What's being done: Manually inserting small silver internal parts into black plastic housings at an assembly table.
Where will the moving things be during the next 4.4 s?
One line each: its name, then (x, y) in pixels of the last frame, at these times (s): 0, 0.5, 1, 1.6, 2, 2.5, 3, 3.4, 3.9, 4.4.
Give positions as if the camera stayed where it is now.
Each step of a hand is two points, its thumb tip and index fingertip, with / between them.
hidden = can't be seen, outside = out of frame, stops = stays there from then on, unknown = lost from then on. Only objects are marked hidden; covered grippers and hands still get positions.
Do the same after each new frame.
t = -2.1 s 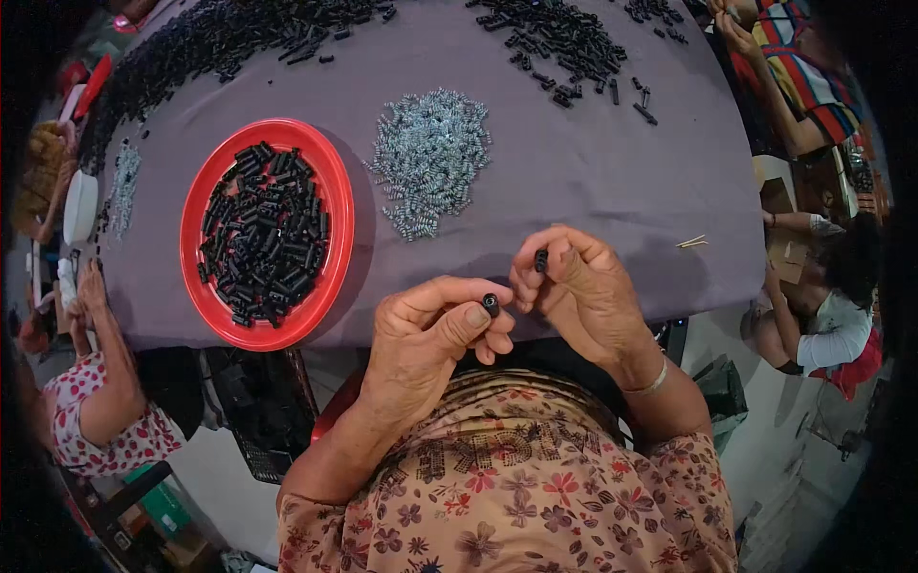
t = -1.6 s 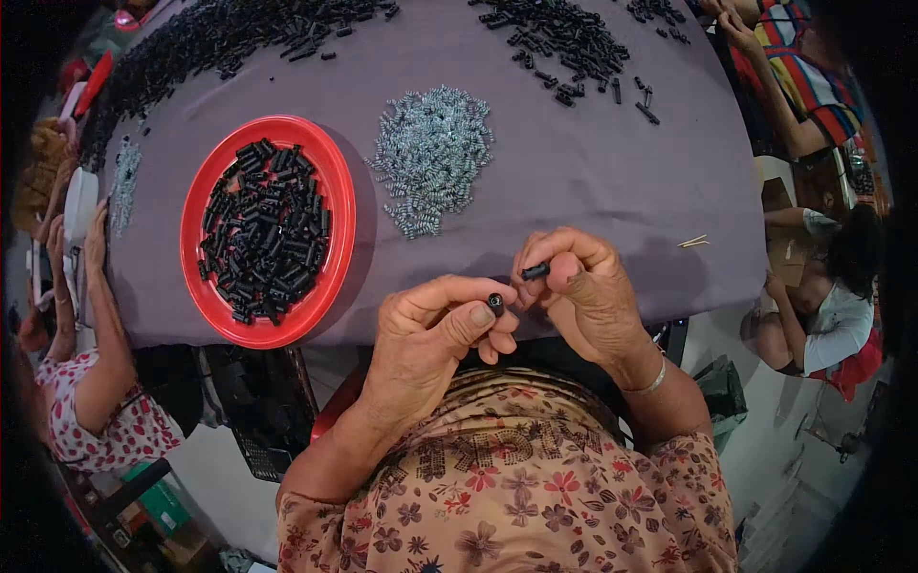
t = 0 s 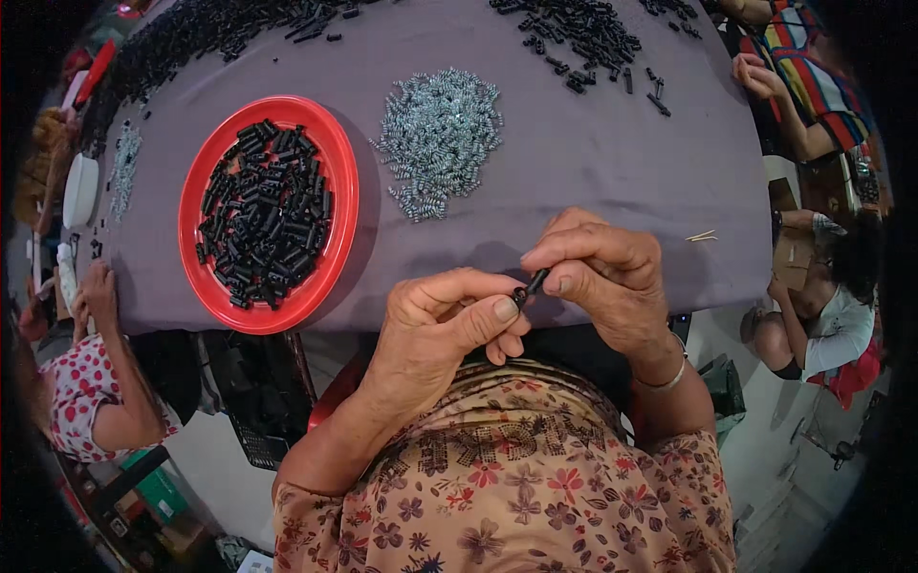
black plastic plunger insert: (536, 281) (531, 287) (527, 298) (523, 299) (521, 300) (514, 291) (523, 290) (527, 294) (520, 282) (515, 284)
left hand: (502, 304)/(519, 286) (506, 307)/(521, 296) (508, 311)/(521, 305) (509, 310)/(525, 295) (501, 306)/(517, 291) (495, 298)/(509, 291) (490, 298)/(507, 293) (496, 301)/(512, 292) (489, 295)/(504, 282) (493, 295)/(505, 287)
right hand: (545, 283)/(531, 261) (537, 288)/(528, 269) (537, 294)/(535, 281) (530, 297)/(527, 281) (530, 292)/(527, 280) (518, 298)/(515, 275) (528, 293)/(519, 269) (530, 299)/(526, 284) (526, 288)/(517, 268) (520, 287)/(507, 274)

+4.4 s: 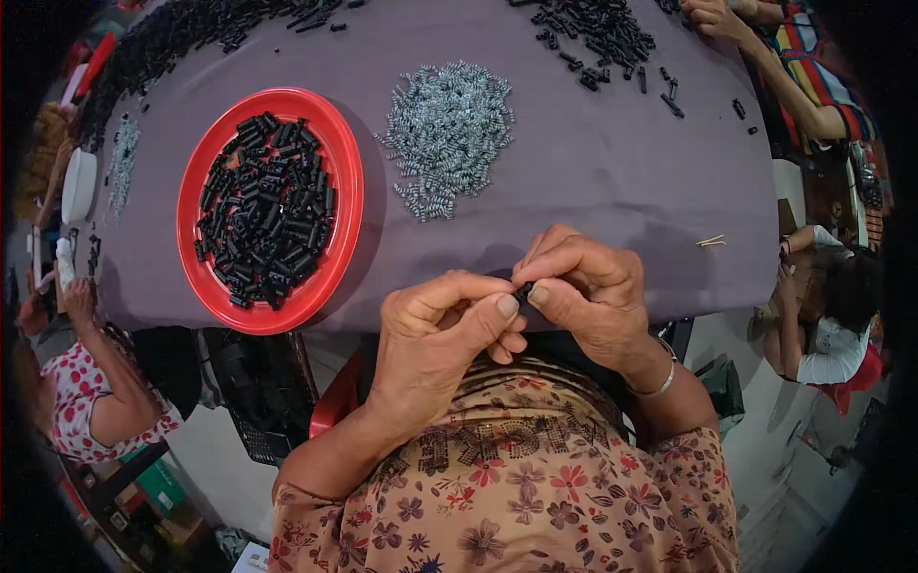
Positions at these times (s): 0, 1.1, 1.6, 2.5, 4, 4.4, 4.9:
black plastic housing: (519, 297) (524, 310) (522, 312) (554, 309) hidden hidden hidden
black plastic plunger insert: (526, 288) (531, 289) (524, 295) (558, 292) hidden hidden hidden
left hand: (504, 299)/(515, 290) (507, 304)/(523, 307) (508, 305)/(518, 313) (486, 277)/(518, 297) (470, 274)/(496, 285) (467, 272)/(491, 287) (477, 275)/(501, 287)
right hand: (531, 291)/(518, 277) (511, 318)/(528, 265) (513, 324)/(526, 275) (532, 319)/(549, 278) (638, 111)/(638, 107) (661, 106)/(660, 107) (630, 96)/(634, 79)

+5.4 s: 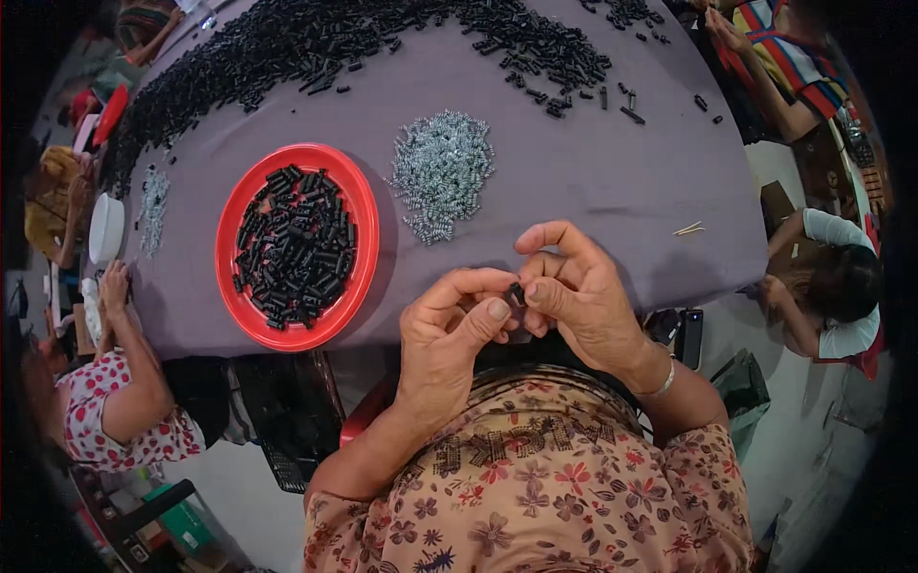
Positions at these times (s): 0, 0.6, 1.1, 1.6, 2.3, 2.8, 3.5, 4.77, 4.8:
black plastic housing: hidden hidden hidden hidden hidden hidden (529, 284) (519, 308) (518, 309)
left hand: (500, 301)/(505, 279) (496, 295)/(499, 283) (483, 288)/(492, 286) (491, 298)/(496, 297) (488, 297)/(497, 294) (490, 297)/(499, 295) (495, 303)/(497, 287) (503, 305)/(493, 291) (507, 309)/(496, 293)
right hand: (534, 280)/(524, 248) (517, 294)/(514, 276) (557, 130)/(554, 108) (541, 41)/(541, 31) (582, 72)/(575, 63) (544, 60)/(550, 48) (535, 281)/(524, 266) (530, 312)/(523, 293) (530, 311)/(522, 293)

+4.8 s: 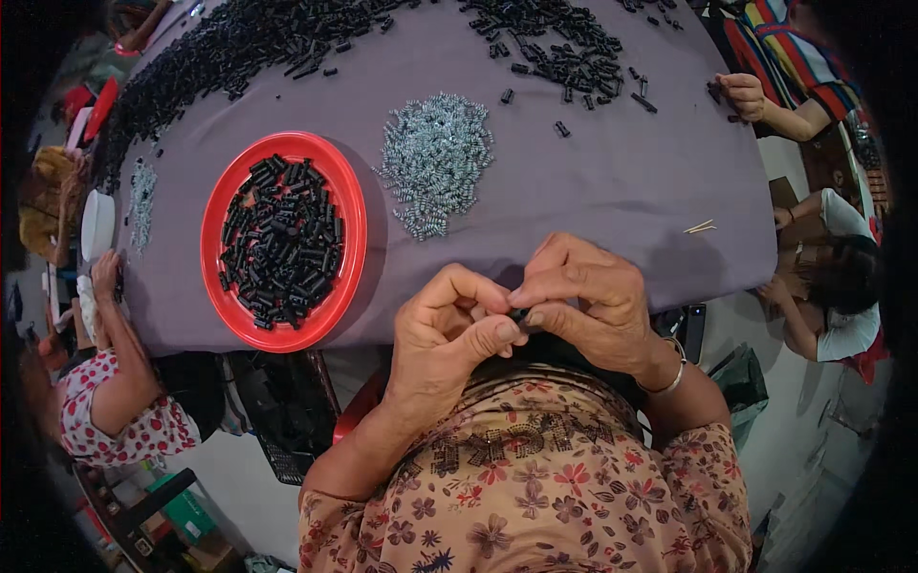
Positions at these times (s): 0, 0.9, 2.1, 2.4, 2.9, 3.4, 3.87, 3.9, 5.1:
black plastic housing: (518, 315) (505, 295) (467, 267) (472, 275) (497, 303) (511, 301) (510, 297) (510, 297) (517, 308)
small silver spring: hidden hidden (527, 267) (535, 265) (550, 260) (537, 275) (525, 283) (525, 282) (518, 299)
left hand: (505, 315)/(494, 297) (504, 302)/(504, 290) (461, 270)/(473, 259) (462, 279)/(477, 266) (489, 308)/(502, 282) (489, 305)/(508, 287) (487, 298)/(512, 283) (488, 300)/(513, 283) (497, 312)/(509, 296)
right hand: (530, 318)/(522, 297) (506, 139)/(505, 130) (560, 239)/(548, 221) (542, 279)/(536, 263) (558, 254)/(543, 246) (546, 271)/(533, 258) (532, 279)/(519, 266) (531, 280)/(519, 267) (526, 296)/(517, 282)

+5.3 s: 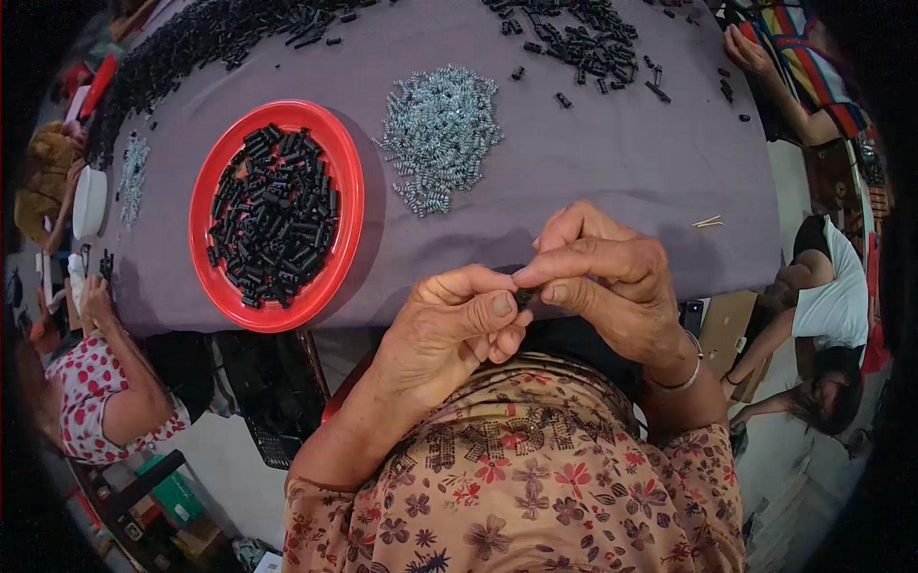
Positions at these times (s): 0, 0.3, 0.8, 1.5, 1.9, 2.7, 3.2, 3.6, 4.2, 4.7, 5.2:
black plastic housing: (522, 298) (531, 289) (525, 293) (502, 281) (496, 266) (492, 267) (486, 269) (490, 269) (495, 267) (507, 275) (512, 279)
small silver spring: hidden hidden hidden (502, 277) (496, 261) (492, 262) (485, 266) (489, 264) (496, 262) hidden hidden
black plastic plunger insert: (562, 100) (562, 100) (562, 100) (567, 100) (563, 105) (527, 233) (510, 252) (508, 254) (524, 233) (513, 254) (513, 261)
left hand: (497, 297)/(515, 282) (488, 280)/(522, 280) (500, 290)/(523, 278) (495, 285)/(505, 269) (481, 273)/(502, 257) (470, 270)/(494, 250) (463, 271)/(489, 253) (467, 271)/(490, 255) (474, 269)/(495, 251) (484, 277)/(504, 259) (489, 281)/(507, 267)
right hand: (540, 295)/(531, 277) (538, 282)/(528, 268) (536, 292)/(537, 270) (577, 112)/(583, 99) (575, 113)/(575, 107) (533, 235)/(516, 216) (526, 261)/(510, 238) (523, 253)/(511, 235) (540, 233)/(523, 222) (527, 252)/(518, 234) (529, 254)/(519, 244)

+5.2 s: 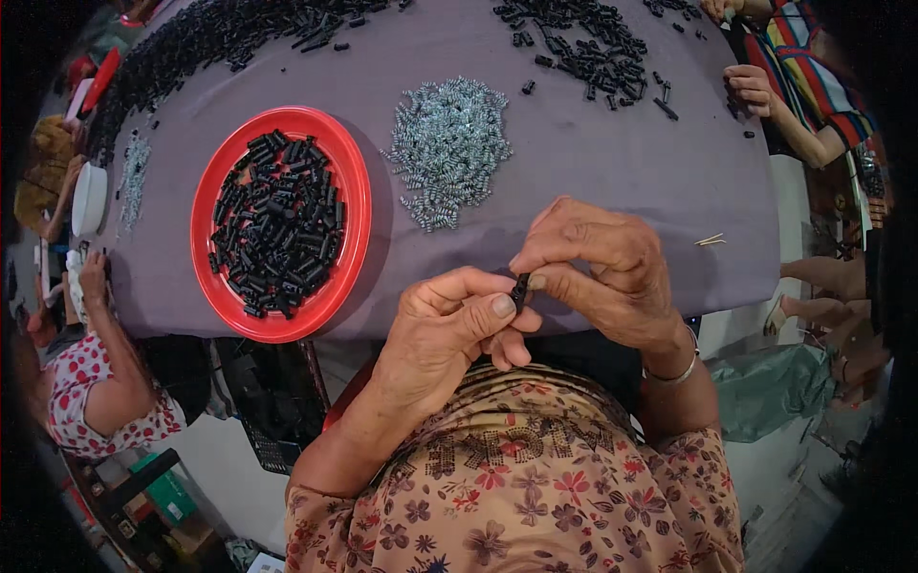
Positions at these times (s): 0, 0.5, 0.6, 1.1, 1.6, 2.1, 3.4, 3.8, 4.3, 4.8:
black plastic housing: (518, 298) (520, 298) (521, 298) (520, 305) (518, 304) (510, 295) (520, 301) (520, 306) (510, 295) (498, 285)
black plastic plunger insert: (522, 282) (524, 285) (525, 285) (524, 293) (523, 293) (520, 279) (528, 284) (525, 295) (515, 287) (503, 273)
right hand: (536, 273)/(527, 263) (541, 283)/(539, 263) (540, 284)/(537, 265) (540, 291)/(536, 275) (540, 291)/(533, 278) (540, 272)/(537, 261) (540, 282)/(536, 271) (538, 291)/(538, 280) (529, 281)/(533, 274) (510, 297)/(511, 264)

